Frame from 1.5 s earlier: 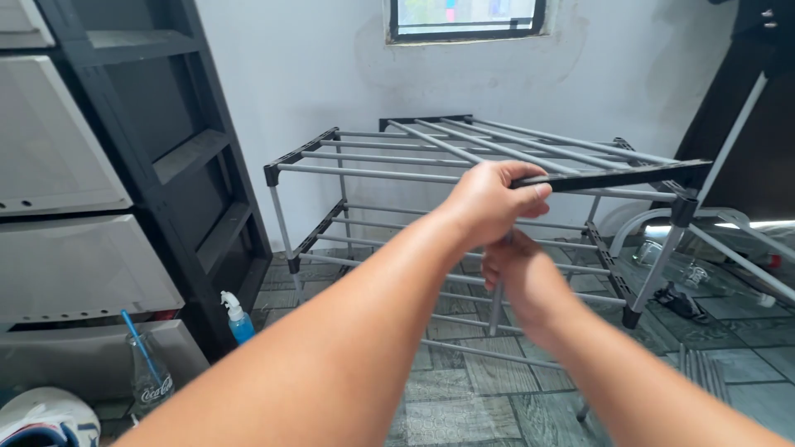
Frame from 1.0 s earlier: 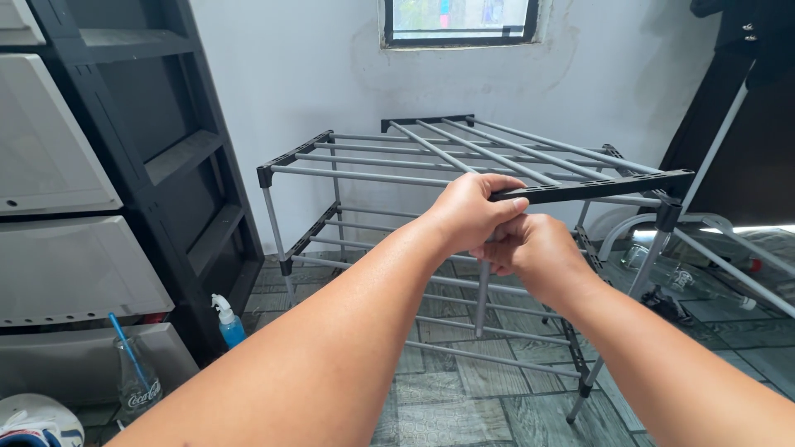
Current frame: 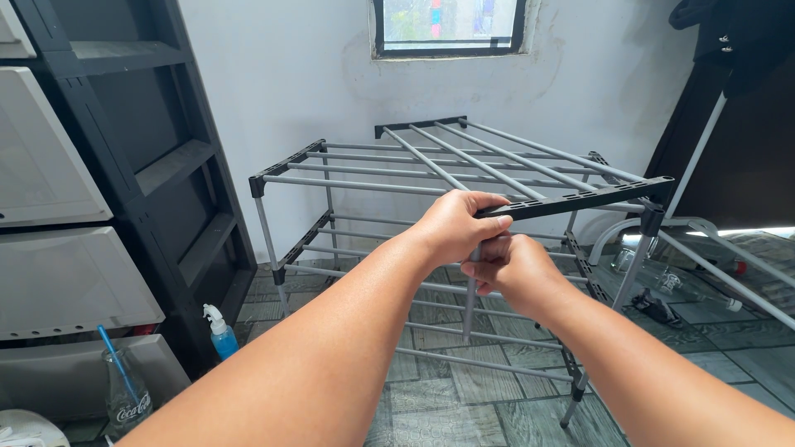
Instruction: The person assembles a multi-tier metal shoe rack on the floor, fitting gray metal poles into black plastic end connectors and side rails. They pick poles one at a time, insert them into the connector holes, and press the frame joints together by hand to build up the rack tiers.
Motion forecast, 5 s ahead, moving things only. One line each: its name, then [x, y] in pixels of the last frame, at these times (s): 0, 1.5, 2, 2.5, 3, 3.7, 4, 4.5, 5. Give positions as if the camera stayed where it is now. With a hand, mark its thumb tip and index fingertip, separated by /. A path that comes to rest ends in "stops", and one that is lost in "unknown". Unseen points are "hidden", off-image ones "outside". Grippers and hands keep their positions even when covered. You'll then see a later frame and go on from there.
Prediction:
shelf panel of four gray poles with black end rails: [497, 163] [502, 149] [502, 149] [502, 149] [502, 149] [502, 149] [497, 151] [535, 145] [519, 156]
short gray metal pole: [471, 294] outside outside outside outside hidden hidden hidden hidden
short gray metal pole: [641, 256] [641, 256] [641, 256] [641, 256] [641, 256] [641, 256] [641, 256] [701, 240] [623, 303]
left hand: [509, 222]/[506, 205] outside outside outside outside [684, 253]/[677, 221] [645, 173]/[651, 159] [596, 187]/[610, 171] [585, 213]/[571, 181]
right hand: [464, 268]/[474, 276] outside outside outside outside [653, 245]/[645, 237] [677, 239]/[670, 223] [698, 220]/[703, 217] [609, 229]/[624, 266]

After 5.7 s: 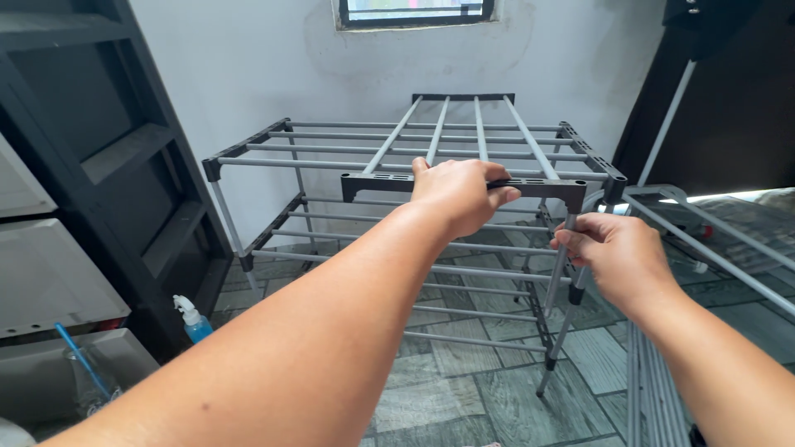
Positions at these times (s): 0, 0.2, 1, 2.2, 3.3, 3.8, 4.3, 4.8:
short gray metal pole: [558, 267] [559, 270] [559, 266] [559, 270] [556, 269] [550, 287] [600, 342] outside
left hand: [519, 195]/[504, 184] [520, 197]/[505, 186] [525, 184]/[510, 174] [524, 200]/[509, 189] [519, 198]/[505, 186] [518, 199]/[503, 185] [512, 187]/[501, 167] [764, 441]/[782, 349]
right hand: [562, 237]/[557, 235] [560, 244]/[564, 242] [543, 209]/[576, 234] [559, 233]/[559, 236] [545, 250]/[575, 264] [549, 268]/[546, 278] [593, 302]/[584, 313] outside

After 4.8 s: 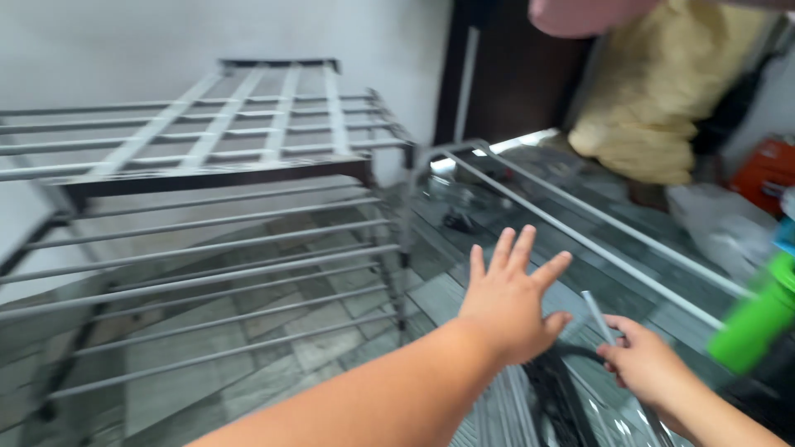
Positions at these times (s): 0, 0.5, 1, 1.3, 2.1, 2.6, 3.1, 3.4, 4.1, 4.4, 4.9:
shelf panel of four gray poles with black end rails: [248, 118] [248, 118] [248, 118] [248, 118] [248, 118] [285, 120] [280, 129] [285, 120] [340, 115] [334, 117] [311, 107]
short gray metal pole: [624, 366] outside outside hidden hidden hidden hidden hidden hidden hidden hidden
left hand: [566, 323]/[566, 253] [597, 352]/[599, 294] [584, 338]/[586, 285] [556, 274]/[555, 224] [181, 163]/[179, 184] [145, 150]/[183, 168] [297, 171]/[322, 181] [247, 147]/[266, 160] [243, 158]/[282, 180] [231, 169]/[275, 188] [221, 151]/[248, 181]
right hand: [603, 351]/[600, 324] outside/[614, 438] outside/[598, 435] [553, 299]/[543, 292] [373, 113]/[383, 114] [372, 120]/[381, 148] [321, 163]/[310, 183] [327, 122]/[317, 130] [350, 157]/[346, 156] [337, 161]/[338, 160] [327, 155]/[327, 153]

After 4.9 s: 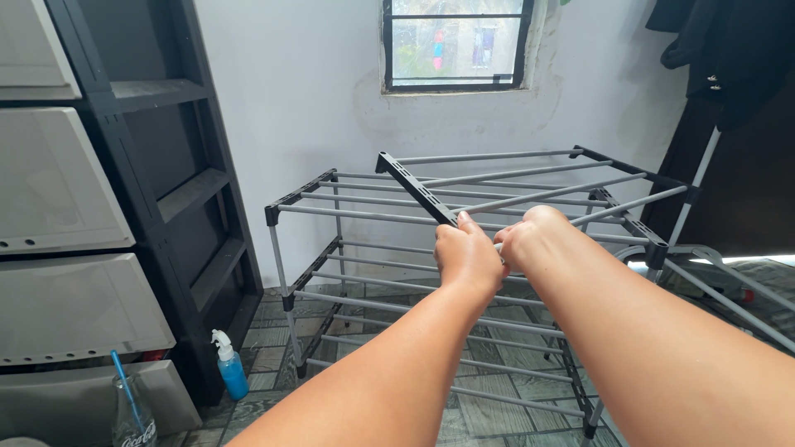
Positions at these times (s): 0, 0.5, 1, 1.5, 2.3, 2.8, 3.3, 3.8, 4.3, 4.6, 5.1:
shelf panel of four gray poles with black end rails: [534, 186] [523, 201] [525, 192] [517, 192] [523, 194] [528, 200] [537, 185] [515, 217] [514, 208] [507, 203] [505, 204]
left hand: [463, 211]/[470, 237] [446, 231]/[473, 254] [455, 225]/[462, 248] [442, 226]/[475, 251] [446, 237]/[470, 264] [428, 226]/[456, 240] [468, 217]/[472, 227] [457, 262]/[465, 270] [474, 255]/[509, 267] [469, 263]/[503, 272] [483, 258]/[500, 276]
right hand: [531, 227]/[534, 225] [523, 229]/[527, 235] [527, 229]/[524, 233] [534, 210]/[527, 230] [545, 219]/[526, 238] [561, 220]/[541, 236] [568, 226]/[550, 229] [578, 212]/[583, 226] [506, 232]/[516, 232] stops

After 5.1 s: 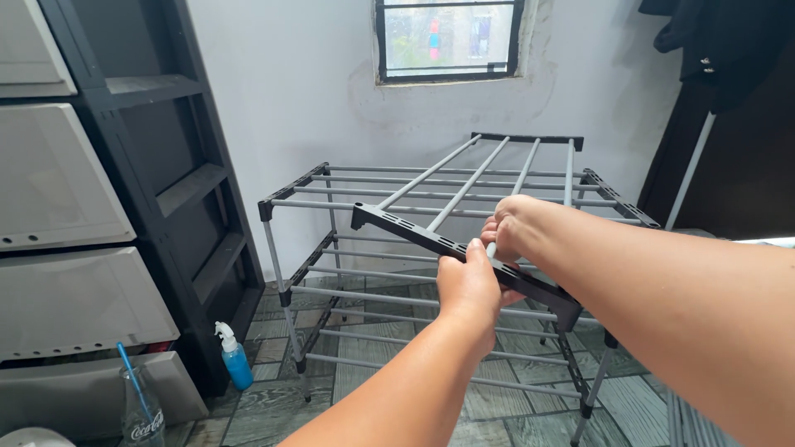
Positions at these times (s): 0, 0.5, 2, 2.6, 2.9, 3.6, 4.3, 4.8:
shelf panel of four gray poles with black end rails: [494, 189] [494, 188] [506, 193] [508, 194] [503, 190] [513, 184] [504, 176] [502, 185]
left hand: [474, 240]/[490, 257] [463, 234]/[494, 245] [456, 234]/[475, 254] [430, 225]/[444, 233] [443, 218]/[464, 226] [447, 224]/[476, 231] [469, 217]/[471, 232] [459, 220]/[476, 231]
right hand: [497, 223]/[511, 219] [491, 222]/[507, 220] [515, 214]/[524, 212] [537, 196]/[549, 209] [489, 174]/[486, 201] [474, 210]/[487, 204] stops

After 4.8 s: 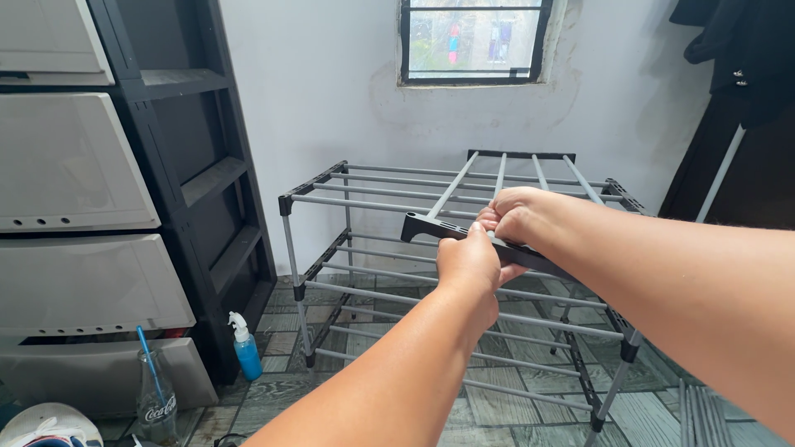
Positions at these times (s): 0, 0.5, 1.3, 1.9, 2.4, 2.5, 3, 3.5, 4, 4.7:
shelf panel of four gray poles with black end rails: [519, 192] [510, 185] [508, 190] [513, 195] [521, 198] [519, 199] [521, 195] [520, 191] [531, 192] [539, 197]
left hand: [475, 226]/[492, 237] [481, 228]/[485, 240] [461, 233]/[482, 242] [456, 232]/[459, 240] [448, 228]/[459, 235] [449, 225]/[461, 234] [391, 211]/[405, 233] [430, 215]/[445, 221] [439, 218]/[453, 232] [452, 227]/[455, 243]
right hand: [487, 216]/[502, 210] [488, 213]/[491, 209] [487, 212]/[505, 207] [501, 209]/[520, 204] [501, 211]/[509, 214] [500, 211]/[506, 214] [493, 208]/[508, 225] [458, 184]/[435, 214] [454, 209]/[470, 207] [458, 214]/[472, 207]

